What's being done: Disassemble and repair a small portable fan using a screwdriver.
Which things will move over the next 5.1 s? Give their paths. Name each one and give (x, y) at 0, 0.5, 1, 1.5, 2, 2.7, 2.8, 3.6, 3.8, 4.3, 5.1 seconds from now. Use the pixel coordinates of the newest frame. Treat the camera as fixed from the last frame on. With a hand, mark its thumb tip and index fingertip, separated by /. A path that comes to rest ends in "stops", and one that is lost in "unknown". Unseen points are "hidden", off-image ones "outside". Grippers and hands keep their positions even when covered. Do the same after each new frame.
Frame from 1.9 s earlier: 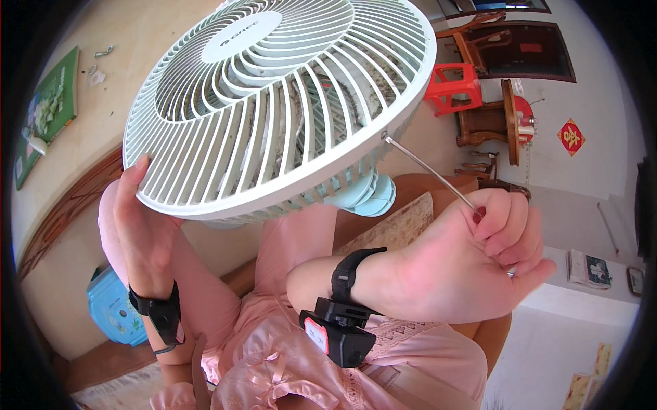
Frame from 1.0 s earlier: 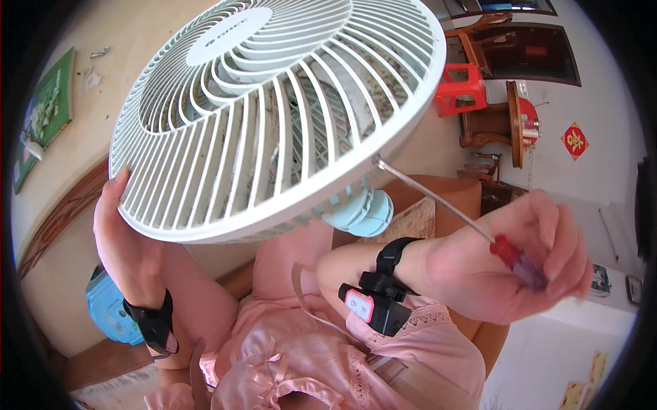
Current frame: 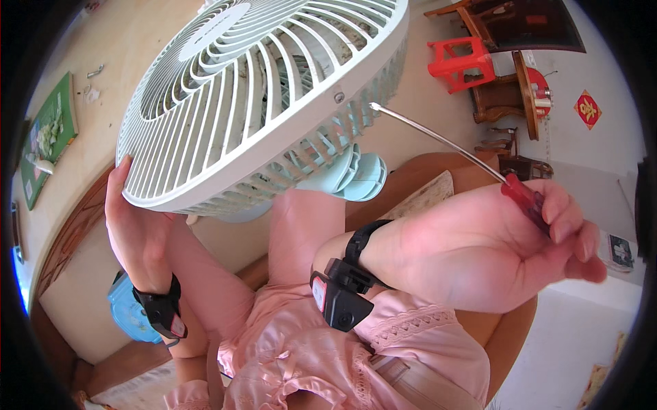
small white and light-blue fan: (262, 108) (259, 109) (261, 106) (262, 104) (255, 101) (251, 98) (257, 96) (242, 103) (239, 98) (247, 100) (255, 96)
screwdriver with red and purple handle: (495, 174) (490, 167) (486, 168) (492, 170) (491, 161) (491, 164) (493, 170) (498, 145) (506, 156) (519, 149) (487, 145)
left hand: (124, 165)/(147, 142) (122, 160)/(146, 138) (123, 159)/(147, 140) (125, 163)/(150, 139) (129, 157)/(157, 136) (133, 156)/(150, 147) (132, 162)/(152, 144) (129, 160)/(160, 140) (135, 153)/(155, 146) (125, 165)/(151, 145) (122, 159)/(146, 138)
right hand: (574, 242)/(592, 269) (582, 264)/(600, 305) (579, 258)/(596, 296) (589, 259)/(621, 247) (608, 262)/(637, 214) (617, 228)/(544, 237) (624, 268)/(553, 261) (587, 212)/(611, 218) (596, 198)/(613, 211) unknown

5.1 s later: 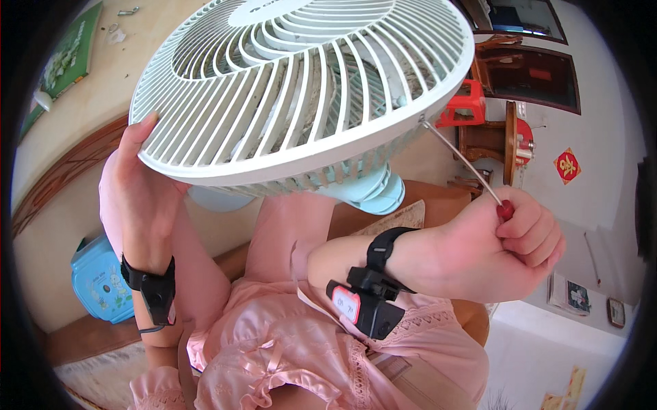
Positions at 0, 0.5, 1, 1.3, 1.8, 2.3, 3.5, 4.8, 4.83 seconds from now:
small white and light-blue fan: (302, 97) (299, 97) (286, 88) (304, 74) (307, 69) (312, 105) (320, 104) (316, 120) (318, 119)
screwdriver with red and purple handle: (494, 197) (509, 209) (487, 215) (485, 116) (476, 105) (493, 133) (502, 137) (508, 135) (508, 133)
left hand: (145, 116)/(174, 101) (145, 117)/(166, 105) (141, 89)/(185, 67) (167, 37)/(195, 35) (177, 49)/(216, 38) (207, 31)/outside (288, 64)/(303, 18) (328, 102)/(316, 38) (330, 102)/(318, 39)
right hand: (563, 236)/(532, 258) (543, 310)/(588, 291) (490, 244)/(497, 197) (495, 132)/(483, 123) (486, 115)/(482, 131) (507, 142)/(489, 137) (508, 149)/(497, 135) (524, 159)/(515, 129) (525, 158)/(516, 127)

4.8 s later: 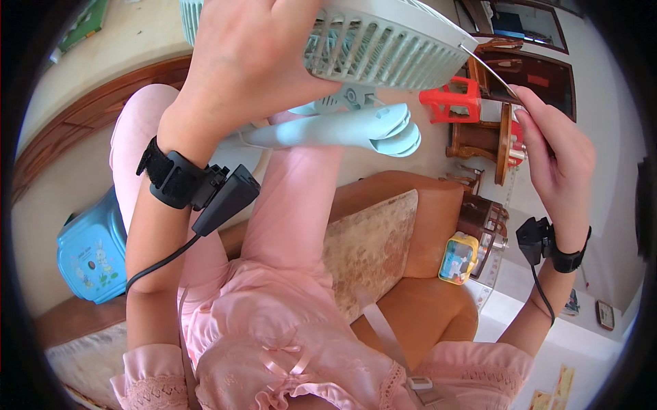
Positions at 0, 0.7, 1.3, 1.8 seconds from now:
small white and light-blue fan: (346, 53) (345, 60) (334, 50) (339, 37)
screwdriver with red and purple handle: (511, 92) (505, 96) (508, 85) (503, 80)
left hand: (355, 45)/outside (330, 43)/outside (337, 47)/outside (340, 46)/outside
right hand: (527, 116)/(518, 86) (512, 102)/(481, 88) (518, 99)/(499, 81) (523, 107)/(507, 69)

